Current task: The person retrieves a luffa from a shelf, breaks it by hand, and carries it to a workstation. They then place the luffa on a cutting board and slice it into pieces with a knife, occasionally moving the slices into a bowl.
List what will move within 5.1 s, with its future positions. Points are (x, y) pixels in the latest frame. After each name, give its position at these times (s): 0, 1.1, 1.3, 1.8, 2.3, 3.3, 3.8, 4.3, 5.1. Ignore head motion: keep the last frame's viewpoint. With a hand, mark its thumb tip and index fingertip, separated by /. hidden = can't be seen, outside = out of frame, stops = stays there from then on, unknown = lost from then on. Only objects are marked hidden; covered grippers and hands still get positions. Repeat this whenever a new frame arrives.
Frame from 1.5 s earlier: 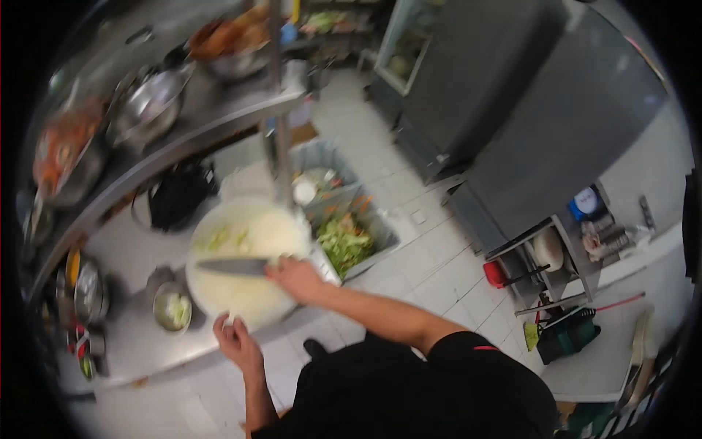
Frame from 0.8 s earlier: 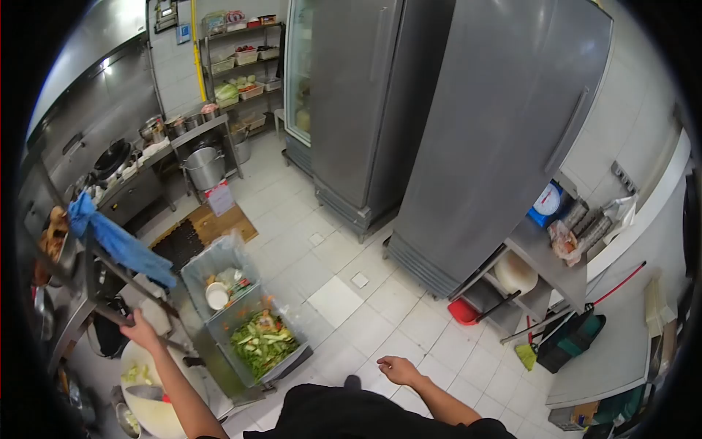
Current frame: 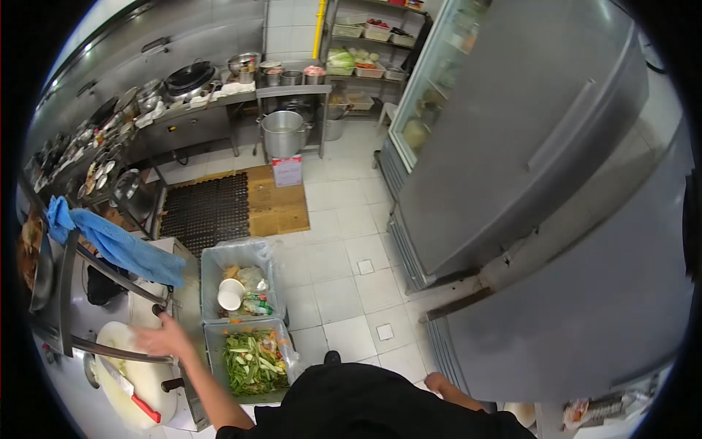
short luffa piece: hidden hidden hidden hidden hidden (341, 16) (341, 17) (343, 19) (340, 46)
left hand: (162, 314)/(133, 326) (319, 261)/(312, 269) (316, 216)/(307, 224) (318, 133)/(313, 136) (324, 137)/(318, 141) (355, 43)/(355, 43) (343, 24)/(341, 23) (344, 20)/(339, 21) (340, 48)/(338, 50)
right hand: (423, 384)/(426, 384) (394, 215)/(394, 220) (384, 197)/(384, 201) (392, 178)/(393, 183) (395, 134)/(396, 136) (386, 109)/(388, 112) (381, 105)/(382, 107) (364, 28)/(364, 25) (357, 8)/(357, 7)

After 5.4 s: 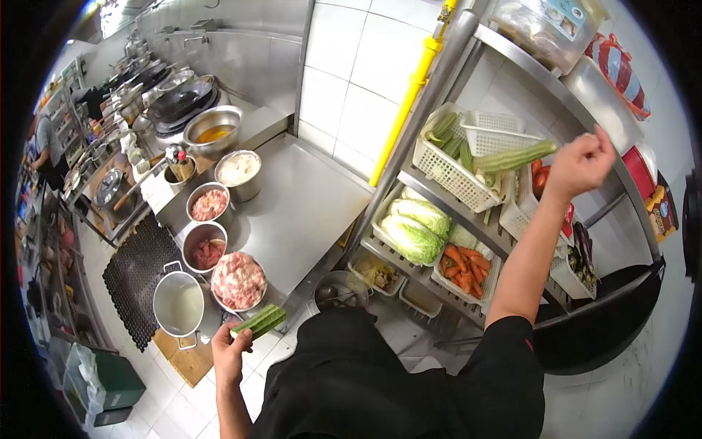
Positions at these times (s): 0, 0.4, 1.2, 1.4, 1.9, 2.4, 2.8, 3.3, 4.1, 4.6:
short luffa piece: (258, 323) (270, 351) (144, 412) (134, 433) hidden hidden hidden hidden hidden hidden
long ridged luffa: (514, 157) (466, 153) (162, 356) (154, 374) (134, 389) (124, 397) (96, 422) hidden hidden hidden
left hand: (248, 328)/(246, 325) (256, 353)/(261, 347) (156, 402)/(136, 393) (137, 420)/(125, 418) outside unknown
right hand: (584, 128)/(592, 121) (460, 186)/(485, 168) (170, 379)/(158, 362) (160, 393)/(148, 377) (197, 379)/(199, 371) (124, 401)/(124, 394) (99, 426)/(95, 418) unknown

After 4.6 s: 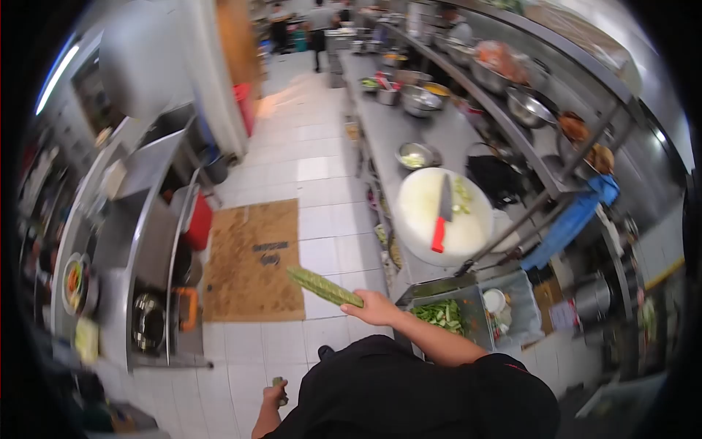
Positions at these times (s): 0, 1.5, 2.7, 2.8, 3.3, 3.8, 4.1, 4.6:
red-handled chef's knife: (443, 212) (443, 212) (442, 244) (444, 243) (434, 232) (436, 226) (434, 248) (433, 231)
short luffa piece: (280, 391) (430, 176) (438, 208) (437, 205) (435, 205) (434, 205) (445, 192) (432, 203)
long ridged luffa: (329, 290) (439, 170) (434, 175) stops
left hand: (286, 379)/(281, 386) (425, 182)/(432, 176) (436, 218)/(440, 203) (434, 214)/(439, 202) (428, 209)/(438, 202) (427, 208)/(438, 200) (439, 196)/(455, 184) (424, 203)/(433, 198)
right hand: (344, 311)/(355, 305) (465, 249)/(481, 245) (425, 258)/(434, 261) (427, 255)/(436, 257) (421, 245)/(430, 248) (423, 241)/(427, 244) (424, 254)/(424, 263) (420, 242)/(424, 249)

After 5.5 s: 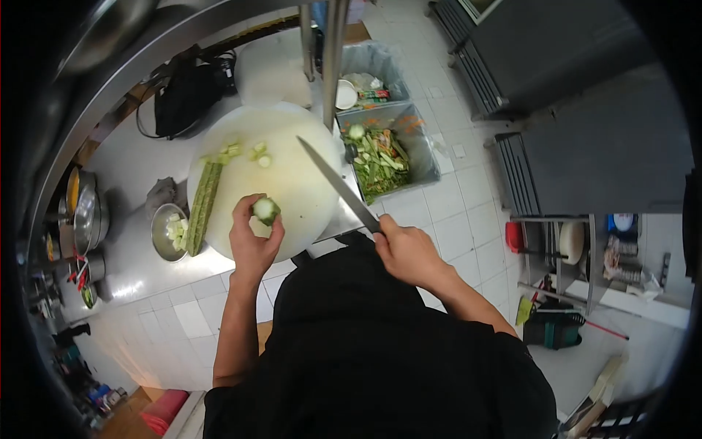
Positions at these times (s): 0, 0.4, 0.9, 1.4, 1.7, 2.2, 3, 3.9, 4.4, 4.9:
red-handled chef's knife: (351, 199) (339, 216) (310, 227) (313, 230) (306, 218) (305, 229) (295, 216) (308, 215) (288, 235) (312, 220)
short luffa piece: (265, 211) (275, 212) (272, 217) (272, 217) (270, 214) (263, 219) (257, 222) (249, 221) stops
green luffa peel strips: hidden hidden hidden hidden (279, 193) (286, 183) (296, 168) stops
left hand: (276, 218)/(257, 195) (288, 219)/(270, 208) (281, 222)/(270, 214) (281, 222)/(269, 211) (278, 224)/(268, 211) (270, 225)/(258, 216) (264, 229)/(252, 218) (256, 231)/(246, 221) (259, 227)/(249, 220) (253, 231)/(242, 220)
right hand: (378, 237)/(385, 231) (368, 253)/(375, 247) (374, 264)/(376, 251) (378, 267)/(380, 256) (349, 242)/(350, 232) (378, 258)/(375, 248) (355, 241)/(359, 232) (347, 232)/(350, 226) (362, 251)/(360, 243) (351, 236)/(355, 228)

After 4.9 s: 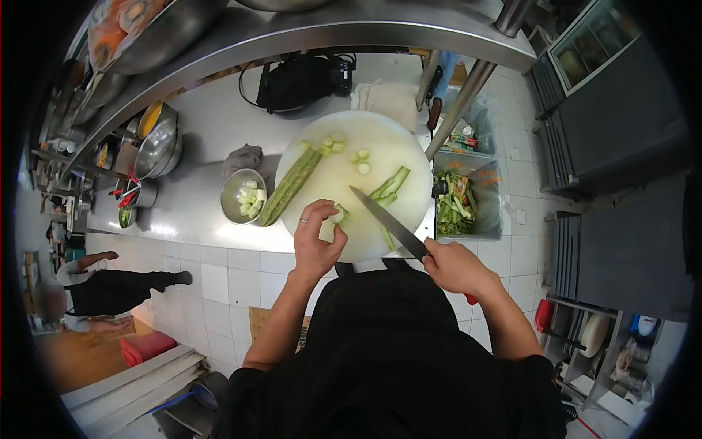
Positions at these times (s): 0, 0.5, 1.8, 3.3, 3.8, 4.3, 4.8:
red-handled chef's knife: (403, 235) (393, 245) (384, 238) (389, 246) (396, 233) (445, 234) (414, 242)
left hand: (339, 226)/(335, 212) (342, 224)/(337, 213) (340, 218)/(335, 208) (339, 224)/(336, 215) (333, 233)/(319, 210) (409, 224)/(395, 185) (335, 230)/(329, 213)
right hand: (425, 262)/(429, 256) (435, 278)/(435, 270) (425, 274)/(424, 262) (421, 274)/(424, 267) (426, 268)/(431, 257) (465, 271)/(473, 237) (436, 278)/(440, 257)

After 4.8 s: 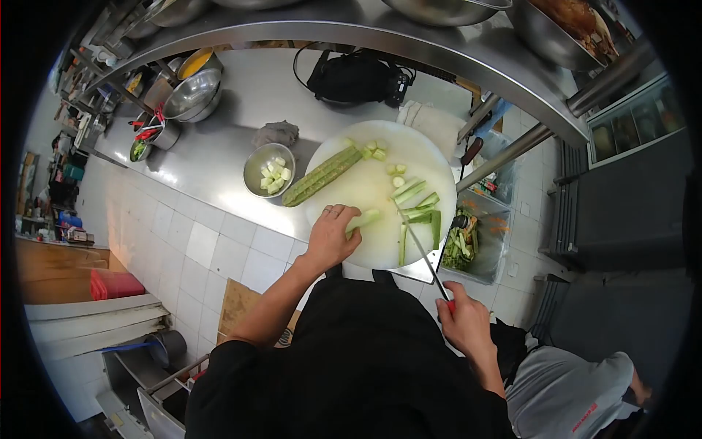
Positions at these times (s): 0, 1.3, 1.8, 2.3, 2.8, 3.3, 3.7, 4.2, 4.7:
red-handled chef's knife: (429, 264) (398, 255) (393, 255) (395, 262) (415, 255) (441, 261) (424, 256) (404, 250) (399, 231)
short luffa piece: (361, 219) (350, 229) (343, 236) (342, 235) hidden hidden hidden hidden hidden
long ridged luffa: (322, 176) (322, 176) (322, 176) (322, 176) (322, 176) (322, 176) (322, 176) (322, 176) (355, 223)
handful of peeled luffa slices: hidden (368, 206) (368, 206) (368, 206) (372, 205) (370, 202) (337, 178) (281, 162) (271, 172)
left hand: (356, 231)/(355, 214) (353, 237)/(351, 223) (350, 240)/(348, 226) (346, 239)/(341, 227) (367, 242)/(374, 208) (382, 212)/(380, 200) (348, 176)/(341, 165) (301, 159)/(287, 146) (336, 245)/(338, 217)
right hand: (440, 303)/(449, 285) (424, 290)/(430, 287) (422, 287)/(428, 285) (421, 286)/(428, 282) (438, 288)/(448, 280) (455, 298)/(464, 291) (440, 296)/(448, 289) (421, 287)/(428, 281) (419, 270)/(426, 263)

